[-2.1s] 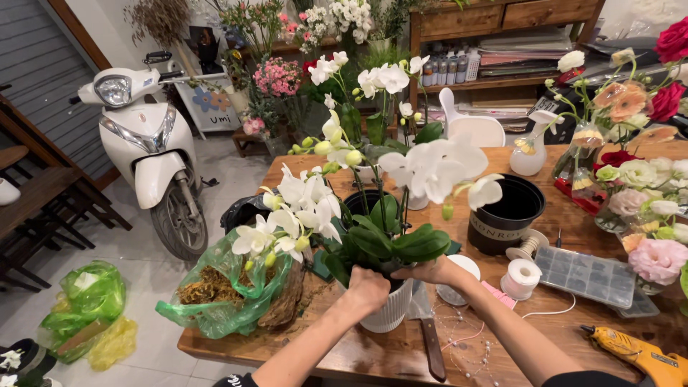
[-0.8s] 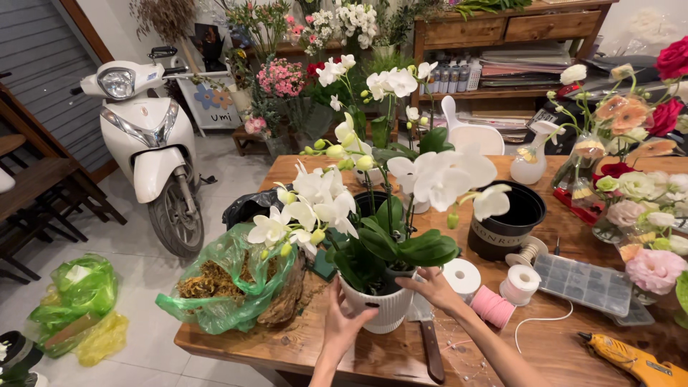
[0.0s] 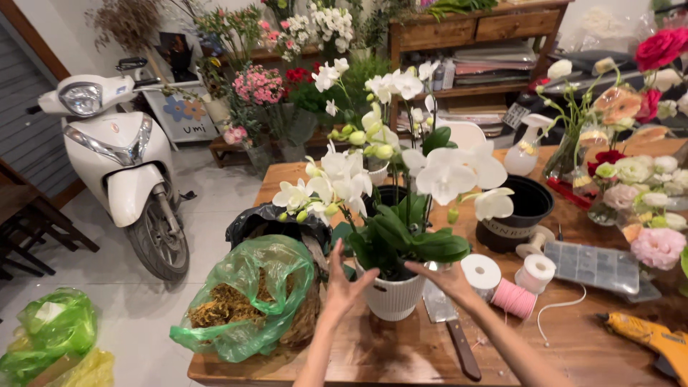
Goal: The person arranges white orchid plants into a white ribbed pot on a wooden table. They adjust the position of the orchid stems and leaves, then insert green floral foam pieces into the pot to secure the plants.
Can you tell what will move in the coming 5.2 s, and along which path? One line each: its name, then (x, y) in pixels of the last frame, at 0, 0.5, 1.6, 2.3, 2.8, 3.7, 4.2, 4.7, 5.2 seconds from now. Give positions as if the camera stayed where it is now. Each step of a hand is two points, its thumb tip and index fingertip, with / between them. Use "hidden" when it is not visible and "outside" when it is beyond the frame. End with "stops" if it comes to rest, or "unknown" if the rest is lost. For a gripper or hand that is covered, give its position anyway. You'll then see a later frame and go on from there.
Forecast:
white orchid plant with many blooms: (346, 204) (346, 204) (346, 204) (384, 222) (381, 220) (378, 215) stops
white orchid plant with broad blooms: (435, 213) (443, 207) (448, 203) (460, 198) (461, 200) (457, 197) (450, 190) stops
left hand: (380, 275)/(342, 243) (372, 267)/(363, 247) (338, 243)/(342, 230) (375, 258)/(372, 247) (379, 255)/(378, 248) (352, 238)/(353, 229) (368, 214)/(364, 194) (367, 223)/(367, 198) (363, 223)/(361, 207)
right hand: (405, 267)/(416, 245) (410, 267)/(415, 253) (398, 267)/(417, 248) (413, 267)/(427, 252) (410, 265)/(423, 252) (408, 270)/(432, 250) (404, 268)/(417, 249) stops

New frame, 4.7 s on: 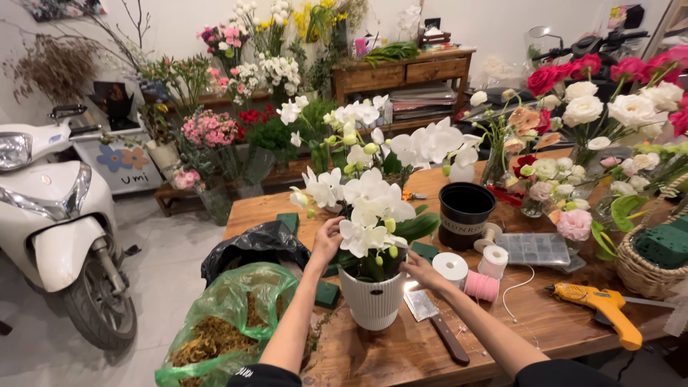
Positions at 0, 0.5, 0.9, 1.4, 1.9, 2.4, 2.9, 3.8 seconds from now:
white ribbed pot: (373, 299) (373, 299) (373, 299) (383, 299) (379, 299) (384, 295) (385, 299) (384, 290)
white orchid plant with many blooms: (365, 215) (365, 216) (366, 217) (366, 223) (348, 223) (349, 222) (346, 230) (345, 231)
white orchid plant with broad blooms: (417, 188) (417, 189) (418, 191) (421, 194) (421, 196) (422, 196) (423, 204) (456, 183)
left hand: (356, 228)/(351, 206) (351, 229)/(346, 216) (366, 277)/(355, 251) (383, 282)/(361, 254) (382, 269)/(349, 248) (380, 273)/(356, 252) (380, 287)/(355, 282) (382, 282)/(346, 270)
right hand: (393, 266)/(400, 247) (391, 265)/(403, 249) (394, 262)/(411, 247) (383, 267)/(401, 245) (391, 268)/(407, 241) (388, 275)/(392, 244) (385, 271)/(388, 254) (419, 236)/(431, 221)

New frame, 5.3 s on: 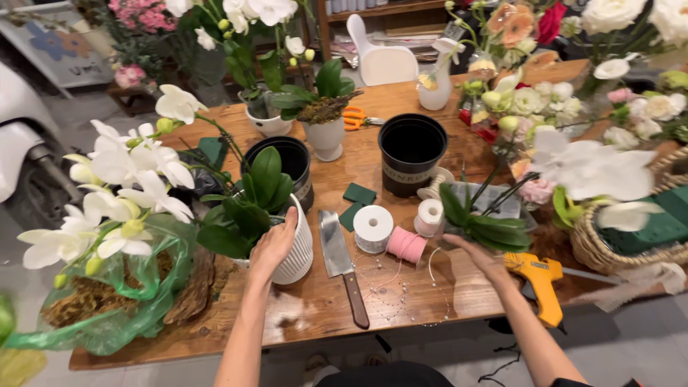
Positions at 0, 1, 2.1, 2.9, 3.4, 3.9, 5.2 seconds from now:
white ribbed pot: (288, 249) (289, 247) (289, 246) (291, 248) (292, 248) (275, 238) (286, 246)
white orchid plant with broad blooms: (505, 199) (429, 162) (435, 155) (438, 147) (449, 147) (446, 146) (410, 168)
left hand: (297, 206)/(294, 232) (297, 205)/(301, 236) (299, 206)/(294, 228) (295, 204)/(297, 227) (302, 211)/(301, 230) (315, 217)/(302, 228) (307, 214)/(295, 214)
right hand: (441, 235)/(447, 233) (388, 196)/(404, 195) (402, 194)/(399, 197) (401, 182)/(397, 184) (394, 188)/(418, 173) (400, 178)/(412, 180) (378, 200)/(402, 197)

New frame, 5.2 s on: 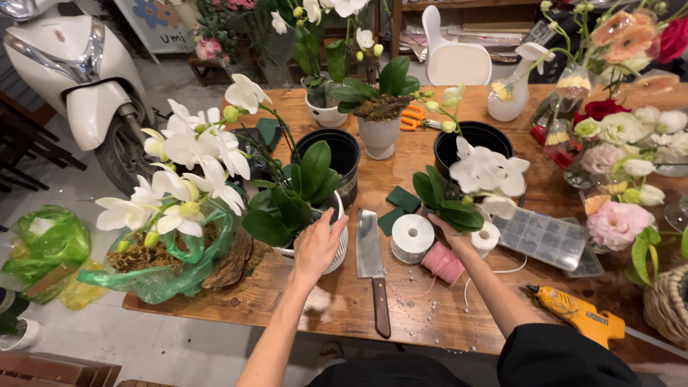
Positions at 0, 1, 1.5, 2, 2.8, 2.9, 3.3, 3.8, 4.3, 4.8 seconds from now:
white ribbed pot: (319, 243) (257, 271) stops
thick green floral foam block: hidden hidden hidden (285, 214) (264, 271) (261, 279) (307, 242) (334, 211) (330, 218) (333, 210)
left hand: (345, 218)/(334, 215) (207, 253)/(214, 251) (275, 159)/(285, 144) (279, 233)/(301, 209) (281, 269)/(283, 247) (270, 287)/(269, 261) (313, 265)/(295, 243) (337, 228)/(329, 217) (324, 234)/(326, 218) (319, 251)/(327, 239)
right hand: (421, 213)/(447, 213) (432, 250)/(442, 253) (377, 211)/(377, 213) (392, 210)/(380, 197) (388, 261)/(386, 254) (393, 266)/(390, 259) (381, 274)/(376, 270) (365, 235)/(361, 223) (344, 226)/(330, 205) (348, 200)/(324, 184)

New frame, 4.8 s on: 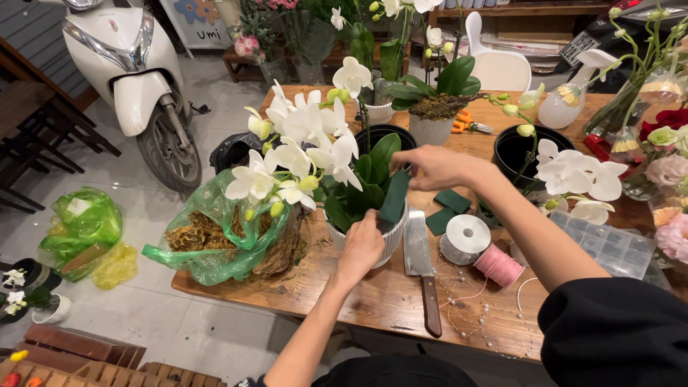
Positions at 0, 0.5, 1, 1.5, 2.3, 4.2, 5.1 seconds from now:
thick green floral foam block: (394, 197) (406, 185) (401, 198) (391, 209) (387, 230) hidden hidden
thin green floral foam piece: (453, 201) (453, 201) (453, 201) (453, 201) (453, 201) (440, 196) (394, 201)
left hand: (376, 237)/(383, 227) (391, 228)/(390, 199) (376, 241)/(382, 197) (387, 223)/(385, 199) (370, 241)/(388, 234) (365, 266)/(370, 260) (407, 254)/(385, 235)
right hand: (414, 187)/(388, 170) (434, 176)/(410, 165) (424, 188)/(392, 170) (404, 210)/(387, 193) (395, 231)/(399, 235) (424, 195)/(430, 171) (392, 202)/(388, 173)

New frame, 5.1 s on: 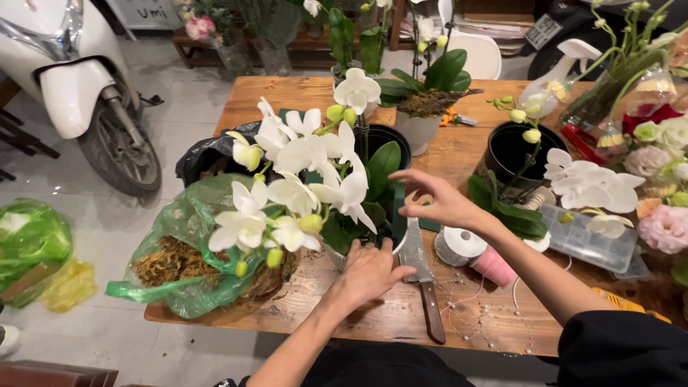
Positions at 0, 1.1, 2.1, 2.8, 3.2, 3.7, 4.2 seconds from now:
thin green floral foam piece: (397, 210) (385, 229) (386, 232) (396, 218) stops
left hand: (419, 272)/(390, 248) (407, 283)/(389, 276) (405, 280)/(388, 276) (404, 279)/(387, 274) (406, 275)/(393, 267) (417, 269)/(401, 254) (415, 269)/(392, 250)
right hand: (400, 216)/(392, 182) (390, 251)/(391, 236) (393, 248)/(394, 242) (401, 254)/(412, 253) (433, 210)/(406, 222) (492, 232)/(478, 224) (491, 240)/(487, 231)

